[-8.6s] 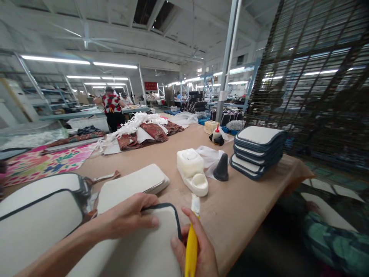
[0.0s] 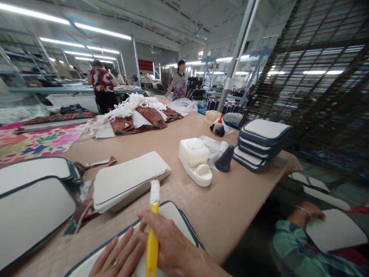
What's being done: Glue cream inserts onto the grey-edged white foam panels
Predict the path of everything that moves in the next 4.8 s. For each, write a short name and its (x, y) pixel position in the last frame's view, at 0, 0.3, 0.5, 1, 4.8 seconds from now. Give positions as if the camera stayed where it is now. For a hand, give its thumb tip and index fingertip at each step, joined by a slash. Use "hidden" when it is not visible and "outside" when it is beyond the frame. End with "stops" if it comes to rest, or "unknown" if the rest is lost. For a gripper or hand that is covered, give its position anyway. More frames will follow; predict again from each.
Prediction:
yellow-handled glue brush: (153, 235) (175, 218) (169, 231) (162, 236) (222, 160)
right hand: (143, 238)/(134, 221) (171, 215)/(165, 201) (164, 227)/(157, 210) (155, 229)/(150, 220) (211, 159)/(212, 166)

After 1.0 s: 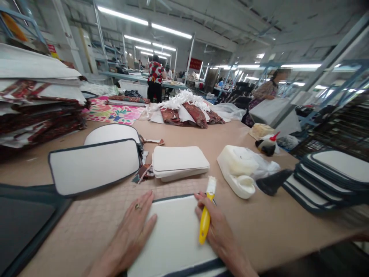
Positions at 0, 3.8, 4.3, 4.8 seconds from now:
yellow-handled glue brush: (206, 213) (282, 175) (293, 191) (290, 208)
left hand: (154, 216)/(156, 195) (163, 164)/(168, 162) unknown
right hand: (201, 205)/(196, 197) (267, 169)/(264, 177) (280, 183)/(274, 187) (279, 204)/(269, 198)

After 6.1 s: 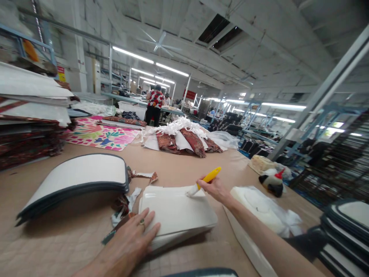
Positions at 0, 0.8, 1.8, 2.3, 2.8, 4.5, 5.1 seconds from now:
yellow-handled glue brush: (205, 181) (179, 208) outside outside outside outside (220, 213)
left hand: (143, 243)/(159, 229) (146, 206)/(155, 191) unknown
right hand: (199, 182)/(199, 185) (173, 208)/(175, 215) outside (200, 276)/outside outside outside (209, 219)/(200, 202)

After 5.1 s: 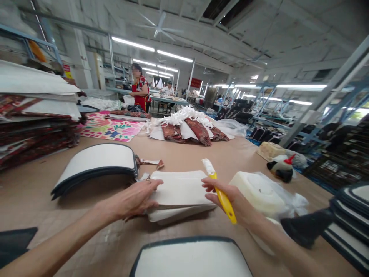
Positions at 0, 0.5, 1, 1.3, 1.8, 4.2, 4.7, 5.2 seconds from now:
yellow-handled glue brush: (220, 192) (229, 171) (335, 271) outside outside outside outside outside
cream insert sheet: (182, 189) (185, 176) outside outside outside outside outside outside
left hand: (155, 202)/(163, 188) (145, 181)/(145, 181) outside/(140, 247) outside outside unknown
right hand: (208, 196)/(201, 182) (222, 178)/(214, 160) outside/(282, 219) outside/(288, 237) outside/(281, 234) outside/(266, 256) outside/(265, 258) outside

